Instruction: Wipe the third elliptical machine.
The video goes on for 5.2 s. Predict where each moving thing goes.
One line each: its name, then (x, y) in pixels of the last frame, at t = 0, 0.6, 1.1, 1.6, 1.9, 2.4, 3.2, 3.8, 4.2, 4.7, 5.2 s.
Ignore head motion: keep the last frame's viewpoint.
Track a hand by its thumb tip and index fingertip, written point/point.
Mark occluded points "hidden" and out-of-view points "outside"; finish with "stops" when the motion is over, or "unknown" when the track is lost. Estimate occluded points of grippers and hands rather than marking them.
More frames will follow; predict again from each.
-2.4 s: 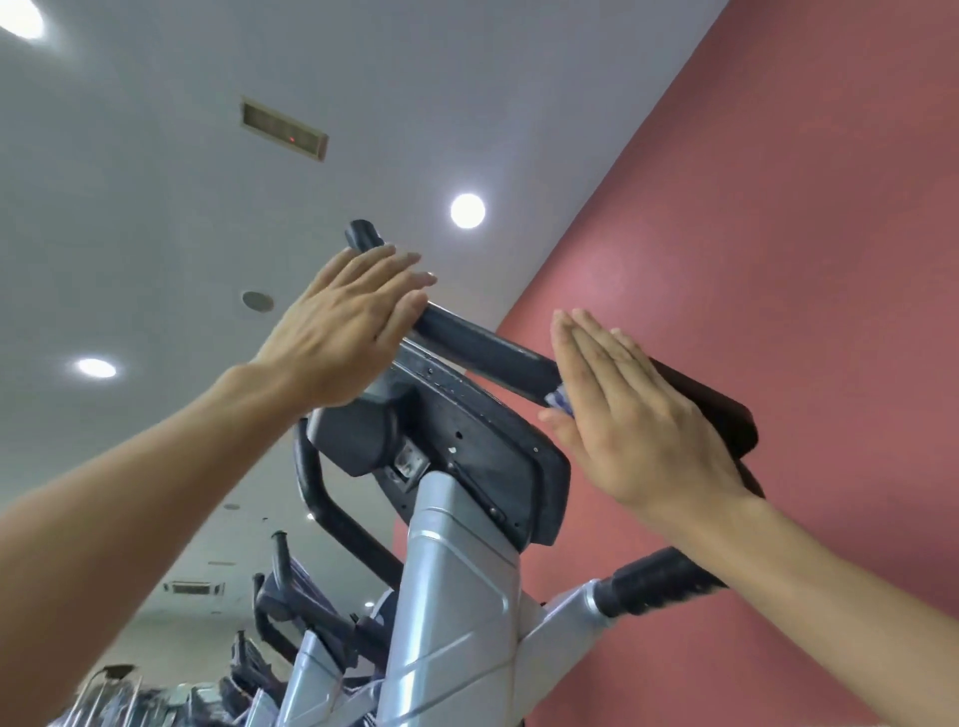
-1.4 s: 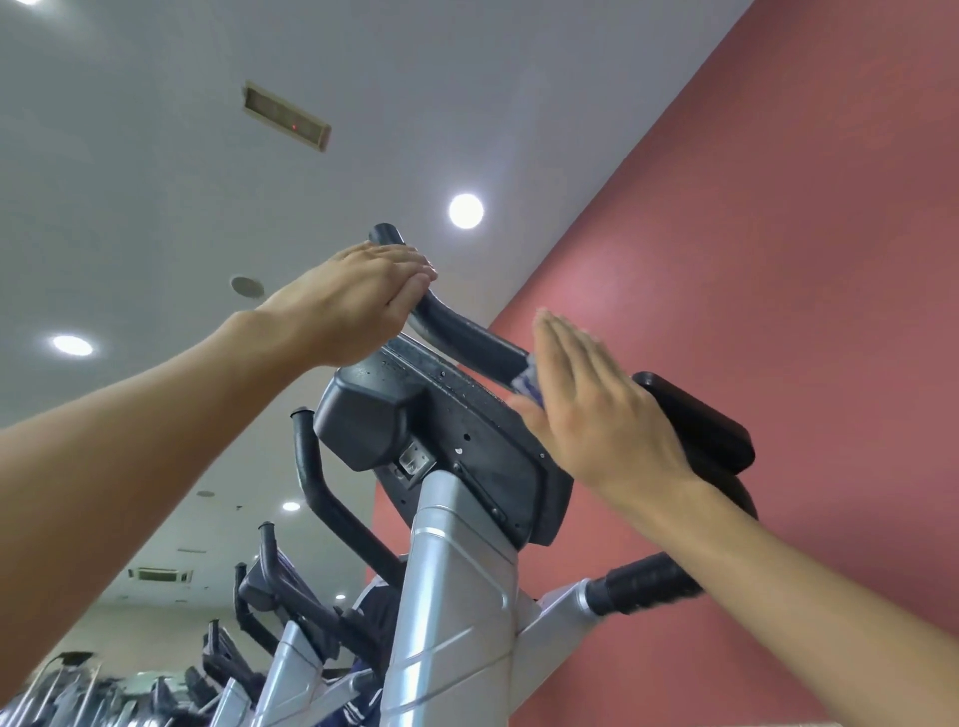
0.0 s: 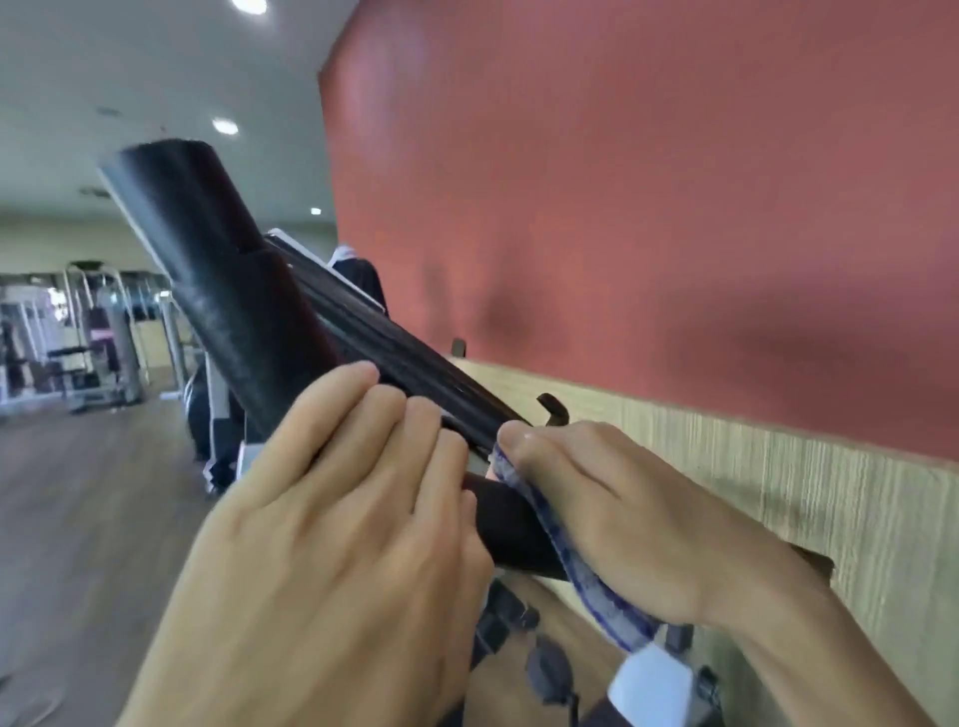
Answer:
blue and white checkered cloth: (566, 552) (581, 517) (593, 487) (611, 380) (663, 490) (754, 483) (729, 508) (659, 498) (705, 539) (641, 441) (670, 516)

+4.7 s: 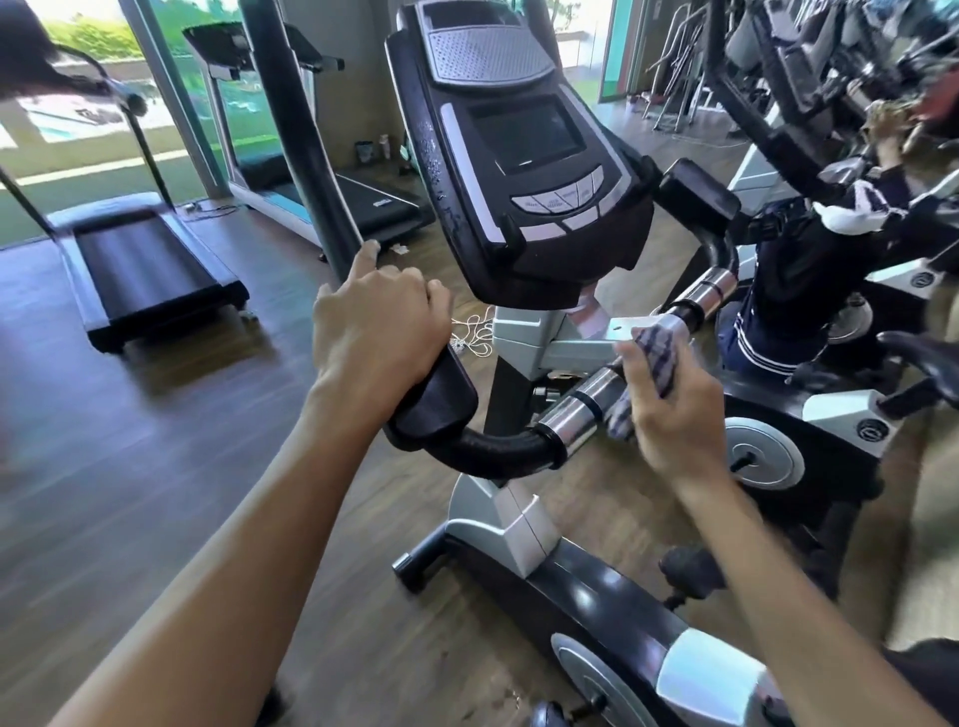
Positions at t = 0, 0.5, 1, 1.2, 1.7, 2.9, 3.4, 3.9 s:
blue and white checkered cloth: (644, 372) (541, 412) (581, 372) (574, 374) (557, 377) (540, 393) (560, 384) (559, 397)
left hand: (424, 278)/(406, 310) (443, 315)/(415, 297) (447, 317)/(417, 291) (457, 322)/(412, 308) (457, 327)/(410, 271) (457, 340)/(420, 277) (452, 346)/(405, 262) (458, 361)/(400, 287)
right hand: (624, 344)/(620, 364) (545, 385)/(526, 402) (587, 355)/(590, 382) (541, 378)/(553, 399) (569, 365)/(560, 380) (547, 378)/(554, 397) (574, 376)/(571, 391) (556, 391)/(562, 403)

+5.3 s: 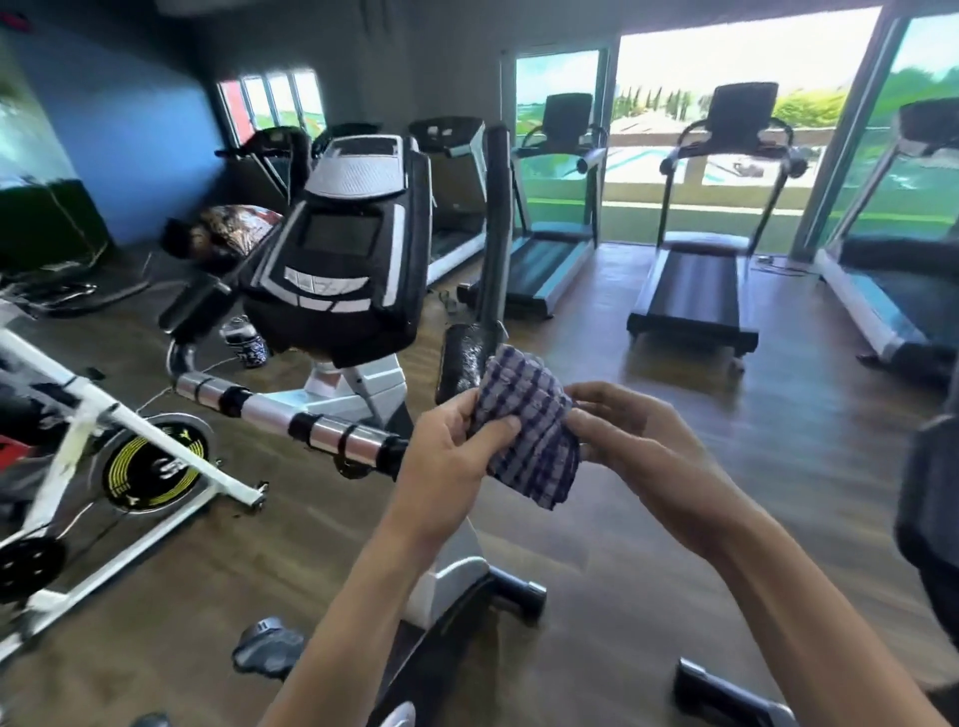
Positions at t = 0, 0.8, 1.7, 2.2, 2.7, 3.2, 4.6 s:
blue and white checkered cloth: (526, 426) (502, 193) (500, 170) (505, 163) (503, 248) (499, 269) (505, 177)
left hand: (510, 420)/(522, 403) (482, 184)/(485, 172) (517, 176)/(474, 156) (516, 173)/(470, 154) (517, 249)/(466, 221) (516, 276)/(467, 238) (528, 168)/(491, 144)
right hand: (560, 412)/(551, 402) (542, 157)/(537, 161) (505, 98)/(478, 124) (506, 105)/(483, 133) (508, 110)/(484, 128) (506, 116)/(485, 125) (499, 116)/(480, 131)

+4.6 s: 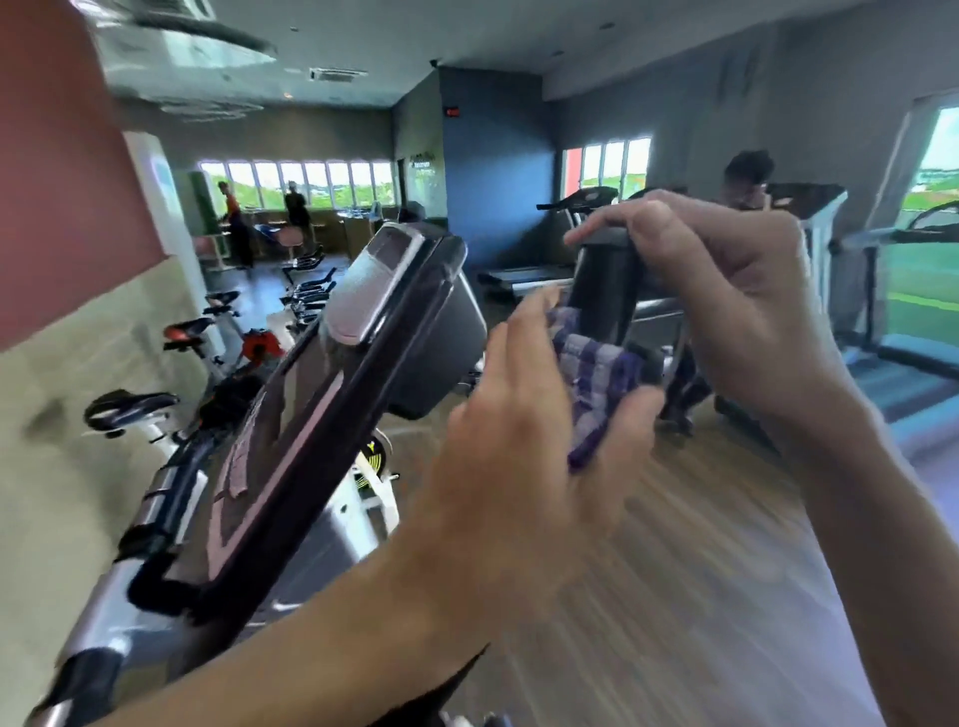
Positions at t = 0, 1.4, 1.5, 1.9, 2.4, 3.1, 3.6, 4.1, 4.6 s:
blue and white checkered cloth: (590, 381) (597, 450) (626, 391) (542, 545) (407, 686) outside outside outside (572, 534)
left hand: (667, 380)/(587, 284) (637, 406)/(541, 390) (683, 363)/(571, 320) (564, 516)/(500, 492) (431, 641)/(351, 699) outside outside outside (622, 561)/(501, 496)
right hand: (640, 210)/(582, 244) (708, 229)/(622, 213) (713, 230)/(626, 214) (667, 369)/(650, 267) (544, 592)/(507, 505) (515, 634)/(478, 565) outside/(375, 654) outside/(427, 650) (627, 523)/(540, 452)

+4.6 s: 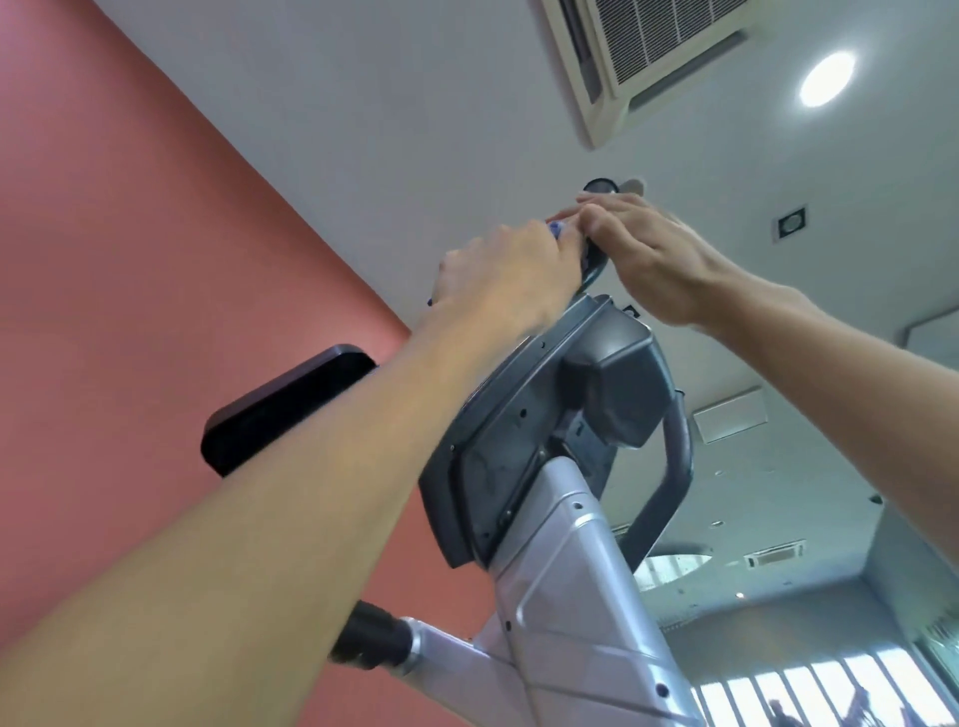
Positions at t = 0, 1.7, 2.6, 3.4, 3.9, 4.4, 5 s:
blue and white checkered cloth: (554, 231) (463, 298) (339, 362) (366, 384) (268, 609) (268, 572) (353, 590)
left hand: (580, 214)/(543, 266) (482, 280)/(464, 310) (329, 354)/(401, 369) (342, 376)/(393, 390) (262, 503)/(278, 549) (296, 532)/(326, 572) (377, 555)/(369, 616)
right hand: (591, 212)/(550, 238) (549, 262)/(567, 287) (480, 342)/(492, 367) (460, 349)/(466, 377) (358, 441)/(419, 426) (337, 451)/(415, 407) (337, 451)/(411, 432)

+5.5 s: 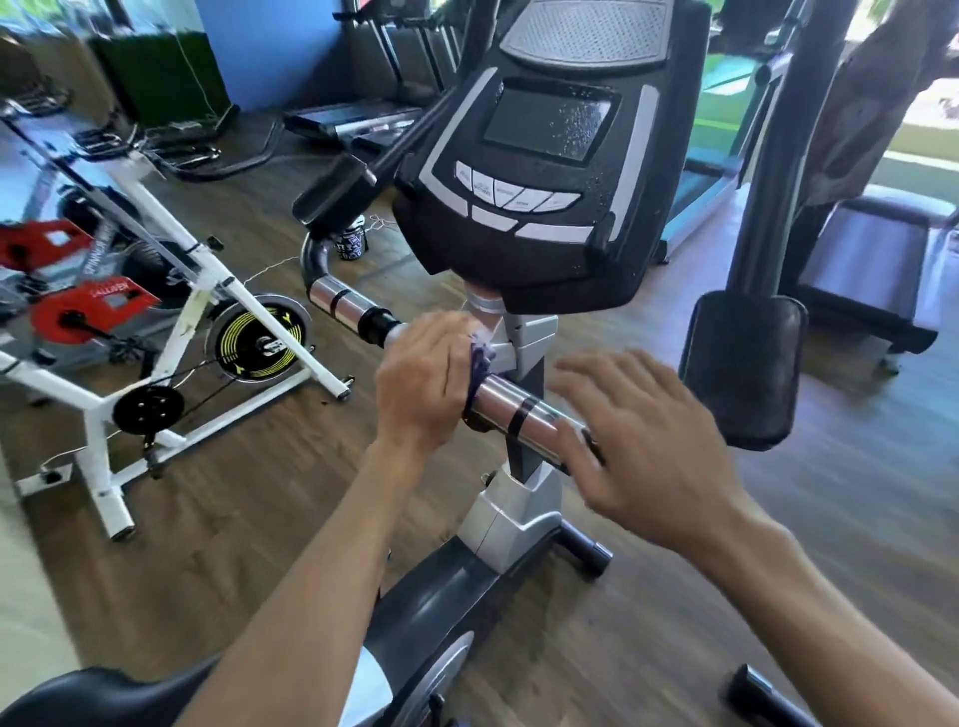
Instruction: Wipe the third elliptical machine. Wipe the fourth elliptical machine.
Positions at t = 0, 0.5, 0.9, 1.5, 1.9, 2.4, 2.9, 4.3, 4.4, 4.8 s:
blue and white checkered cloth: (478, 363) (472, 341) (478, 337) (450, 332) (467, 341) (472, 343) (490, 358) (828, 584) (876, 595) (906, 511)
left hand: (454, 333)/(468, 326) (461, 300)/(454, 322) (456, 339)/(465, 340) (440, 359)/(462, 348) (445, 325)/(449, 343) (452, 333)/(456, 349) (554, 383)/(543, 403) (835, 566)/(769, 558) (888, 582)/(812, 581) (926, 506)/(877, 522)
right hand: (566, 418)/(563, 387) (482, 404)/(508, 388) (482, 408)/(507, 390) (480, 405)/(511, 393) (481, 407)/(512, 389) (483, 407)/(517, 395) (702, 393)/(757, 330) (942, 651)/(890, 599) outside/(922, 624) outside/(954, 573)

